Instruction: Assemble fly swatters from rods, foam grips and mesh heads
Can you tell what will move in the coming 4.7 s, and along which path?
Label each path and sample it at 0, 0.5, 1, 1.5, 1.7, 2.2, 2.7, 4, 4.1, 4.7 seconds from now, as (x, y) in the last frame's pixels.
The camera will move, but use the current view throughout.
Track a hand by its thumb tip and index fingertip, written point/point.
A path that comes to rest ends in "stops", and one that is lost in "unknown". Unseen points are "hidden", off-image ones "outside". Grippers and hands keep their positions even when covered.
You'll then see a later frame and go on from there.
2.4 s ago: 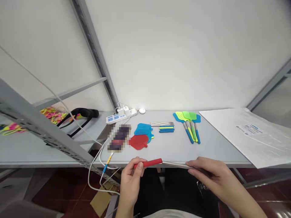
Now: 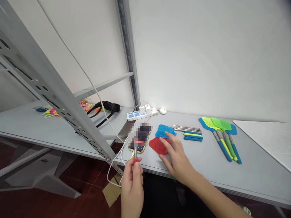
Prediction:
red foam grip: (136, 162) (152, 164) (166, 172) (217, 201) outside outside outside outside outside (235, 205)
telescopic metal rod: (135, 151) (154, 151) (174, 153) (229, 189) (247, 209) (252, 211) outside outside outside (255, 203)
red mesh swatter head: (158, 145) (165, 147) (200, 174) (288, 181) outside outside outside outside outside outside
left hand: (140, 163)/(142, 160) (155, 164)/(157, 161) (173, 168)/(172, 166) (225, 204)/(225, 205) outside outside outside outside outside (244, 212)/(241, 215)
right hand: (163, 154)/(161, 139) (169, 175)/(167, 156) (213, 181)/(214, 179) (287, 195)/(282, 207) outside outside outside outside outside (285, 198)/outside

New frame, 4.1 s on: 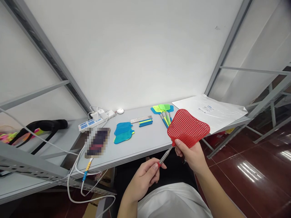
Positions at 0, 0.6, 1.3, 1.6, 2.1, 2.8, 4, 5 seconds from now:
red foam grip: (158, 165) (159, 154) (156, 123) (157, 124) (155, 126) (147, 136) (137, 127) (113, 107)
telescopic metal rod: (166, 154) (166, 147) (164, 113) (159, 114) (162, 111) (164, 111) (168, 107) (157, 103)
red mesh swatter head: (188, 128) (186, 128) (174, 96) (161, 99) (168, 98) (172, 92) (188, 87) (193, 92)
left hand: (158, 163)/(165, 169) (161, 154)/(163, 158) (166, 106)/(168, 116) (158, 107)/(163, 112) (163, 109)/(165, 113) (160, 118)/(159, 125) (155, 117)/(153, 120) (133, 107)/(132, 109)
right hand: (176, 140)/(178, 147) (174, 136)/(176, 145) (164, 105)/(168, 115) (157, 105)/(162, 111) (163, 103)/(167, 108) (159, 109)/(164, 117) (161, 105)/(166, 113) (175, 97)/(179, 103)

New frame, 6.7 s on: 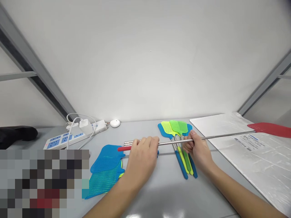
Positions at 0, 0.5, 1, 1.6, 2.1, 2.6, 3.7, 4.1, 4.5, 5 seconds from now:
red foam grip: (126, 148) (133, 133) (139, 139) (153, 144) (156, 147) (156, 151) (169, 174) (170, 176) (169, 162) (167, 163)
telescopic metal rod: (193, 140) (181, 131) (176, 140) (184, 136) (181, 140) (183, 142) (178, 145) (181, 148) (188, 136) (169, 146)
red mesh swatter head: (272, 130) (258, 130) (243, 144) (229, 126) (220, 130) (222, 129) (189, 106) (196, 109) (224, 82) (199, 60)
left hand: (154, 146)/(158, 145) (133, 128)/(127, 138) (137, 131)/(134, 143) (156, 145)/(149, 150) (156, 148)/(148, 153) (156, 152)/(150, 160) (180, 177)/(168, 182) (181, 182)/(172, 182) (175, 162)/(169, 173) (172, 161)/(165, 170)
right hand: (190, 131)/(194, 147) (221, 120)/(213, 129) (199, 132)/(182, 131) (224, 118)/(200, 119) (205, 125)/(192, 124) (207, 125)/(193, 125) (182, 111)/(171, 117) (187, 113)/(178, 121) (216, 85)/(213, 101) (158, 68)/(173, 103)

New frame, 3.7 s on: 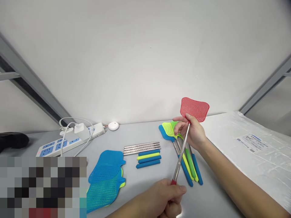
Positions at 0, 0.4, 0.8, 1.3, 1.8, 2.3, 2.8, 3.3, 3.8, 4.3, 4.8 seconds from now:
red foam grip: (173, 183) (175, 186) (173, 173) (168, 176) (162, 181) (165, 182) (164, 182) (164, 180) (165, 179) (163, 176) (162, 175)
telescopic metal rod: (182, 151) (186, 155) (195, 144) (175, 159) (169, 169) (172, 175) (167, 177) (167, 176) (170, 173) (169, 163) (165, 167)
red mesh swatter head: (195, 109) (202, 112) (239, 85) (216, 60) (214, 65) (248, 77) (207, 102) (201, 111) (205, 111) (189, 113) (178, 130)
left hand: (186, 188)/(173, 192) (188, 193)/(177, 191) (180, 171)/(174, 182) (176, 169)/(169, 179) (176, 171)/(167, 182) (178, 176)/(167, 184) (179, 176)/(167, 185) (180, 177)/(167, 185) (179, 174)/(169, 184) (177, 172)/(169, 183) (175, 172)/(171, 180)
right hand: (186, 114)/(174, 121) (192, 116)/(181, 125) (230, 88)/(225, 106) (170, 75)/(186, 116) (155, 119)/(184, 147) unknown

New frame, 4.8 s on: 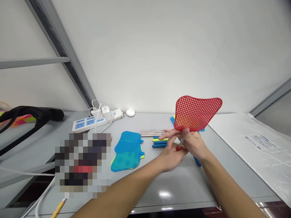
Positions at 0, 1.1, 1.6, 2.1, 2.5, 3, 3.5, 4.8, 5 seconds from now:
red foam grip: (178, 148) hidden (177, 147) (187, 148) (192, 148) (197, 149) stops
telescopic metal rod: (182, 142) (188, 132) (177, 122) (226, 125) (192, 128) (191, 131) (192, 133) stops
red mesh swatter head: (196, 113) (202, 102) (172, 99) (219, 103) (187, 119) stops
left hand: (187, 150)/(183, 156) (182, 136)/(182, 148) (172, 128)/(180, 145) (195, 160)/(198, 160) (193, 160)/(195, 163) (194, 162)/(195, 164) (201, 170)/(202, 154) (179, 147)/(174, 148) (178, 149)/(173, 151)
right hand: (185, 127)/(166, 141) (200, 113)/(191, 125) (172, 125)/(167, 124) (223, 131)/(223, 119) (196, 132)/(193, 132) (190, 130)/(186, 129) (191, 132)/(186, 127) (170, 129)/(169, 131) (162, 129)/(163, 131)

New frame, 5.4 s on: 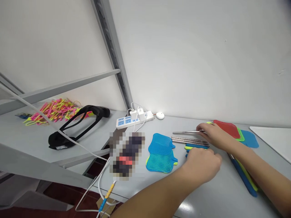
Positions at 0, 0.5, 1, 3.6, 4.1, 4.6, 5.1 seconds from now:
telescopic metal rod: (188, 132) (265, 138) (275, 142) (246, 146) (245, 143) (255, 150) outside
blue foam grip: (187, 156) (212, 163) (230, 157) hidden (222, 163) (221, 163) (234, 159)
left hand: (216, 163)/(214, 163) (219, 167)/(208, 162) (231, 156)/(227, 162) unknown
right hand: (198, 131)/(198, 133) (266, 119)/(263, 124) (290, 125)/(275, 133) (230, 140)/(235, 159) (229, 140)/(235, 158) (231, 142)/(235, 158) (249, 151)/(241, 156)

